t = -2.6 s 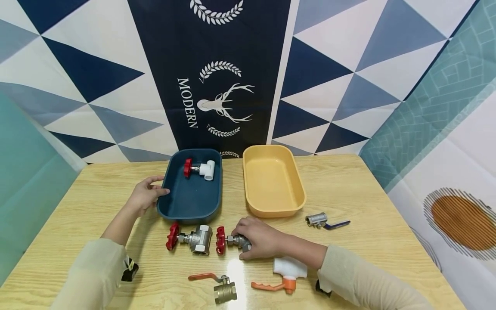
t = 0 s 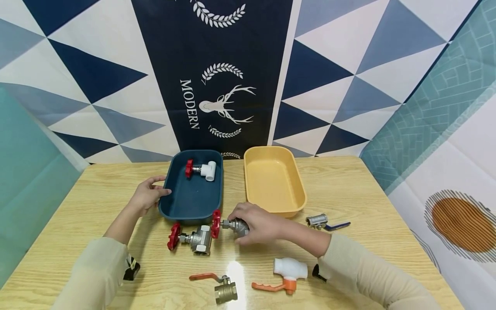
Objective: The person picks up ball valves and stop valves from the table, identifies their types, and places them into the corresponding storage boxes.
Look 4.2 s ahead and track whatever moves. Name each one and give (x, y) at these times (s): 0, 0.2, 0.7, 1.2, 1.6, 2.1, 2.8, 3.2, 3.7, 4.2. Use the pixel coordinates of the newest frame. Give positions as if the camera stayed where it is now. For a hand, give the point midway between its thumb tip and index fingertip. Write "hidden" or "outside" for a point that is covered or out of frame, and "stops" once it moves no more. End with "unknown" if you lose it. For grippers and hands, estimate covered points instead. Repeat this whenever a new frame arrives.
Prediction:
steel stop valve with red handwheel: (230, 226) (229, 223) (225, 219) (222, 217) (220, 212) (219, 210) (214, 200) (212, 197) (208, 194) (204, 193)
right hand: (239, 232) (238, 229) (234, 225) (232, 222) (229, 219) (228, 216) (224, 205) (221, 202) (217, 200) (214, 198)

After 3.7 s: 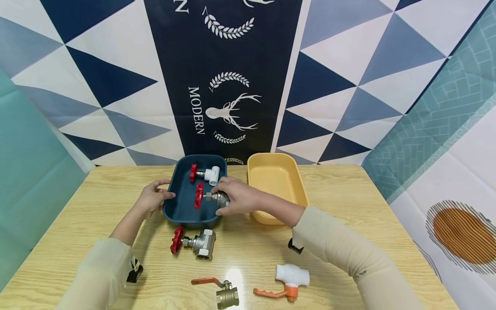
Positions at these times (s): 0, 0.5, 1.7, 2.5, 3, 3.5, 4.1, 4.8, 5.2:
steel stop valve with red handwheel: (212, 197) (209, 196) (203, 187) (201, 185) (201, 188) (200, 187) stops
right hand: (222, 203) (218, 202) (211, 193) (209, 190) (210, 193) (209, 192) (208, 191) stops

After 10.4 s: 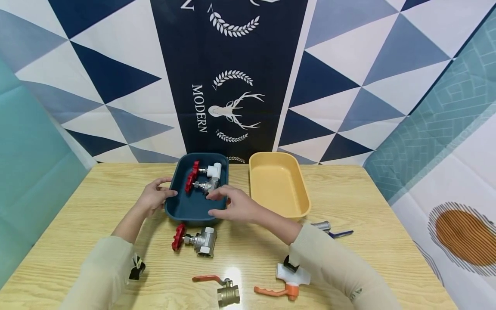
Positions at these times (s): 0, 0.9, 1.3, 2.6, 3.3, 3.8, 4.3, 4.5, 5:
right hand: (216, 206) (219, 227) (218, 233) (209, 241) (207, 244) (205, 245) (201, 247) stops

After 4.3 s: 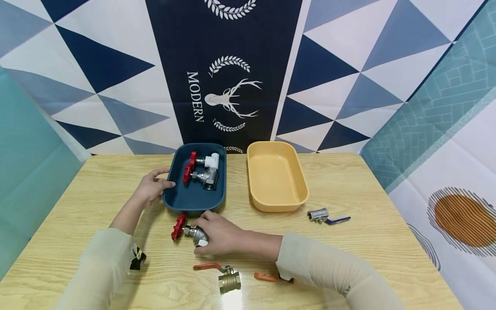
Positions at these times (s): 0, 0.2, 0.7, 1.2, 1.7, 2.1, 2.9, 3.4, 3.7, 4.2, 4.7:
steel stop valve with red handwheel: (193, 232) (193, 232) (192, 232) (191, 231) (192, 235) (193, 236) (192, 230) (191, 232) (191, 230) (190, 227) (190, 222)
right hand: (200, 238) (200, 238) (200, 238) (202, 239) (204, 242) (205, 242) (202, 236) (201, 239) (200, 237) (199, 233) (200, 228)

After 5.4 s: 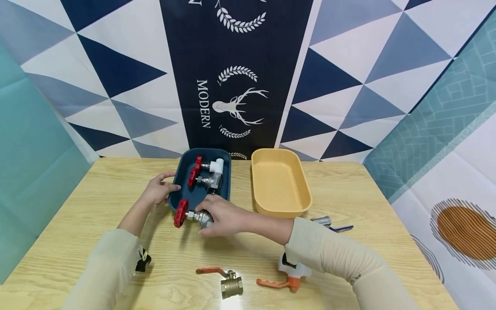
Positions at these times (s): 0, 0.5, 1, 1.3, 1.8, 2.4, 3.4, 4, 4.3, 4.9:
steel stop valve with red handwheel: (195, 217) (196, 213) (196, 210) (197, 210) (197, 207) (197, 203) (198, 199) (199, 196) stops
right hand: (205, 223) (206, 219) (206, 216) (206, 215) (207, 212) (207, 209) (208, 204) (209, 201) stops

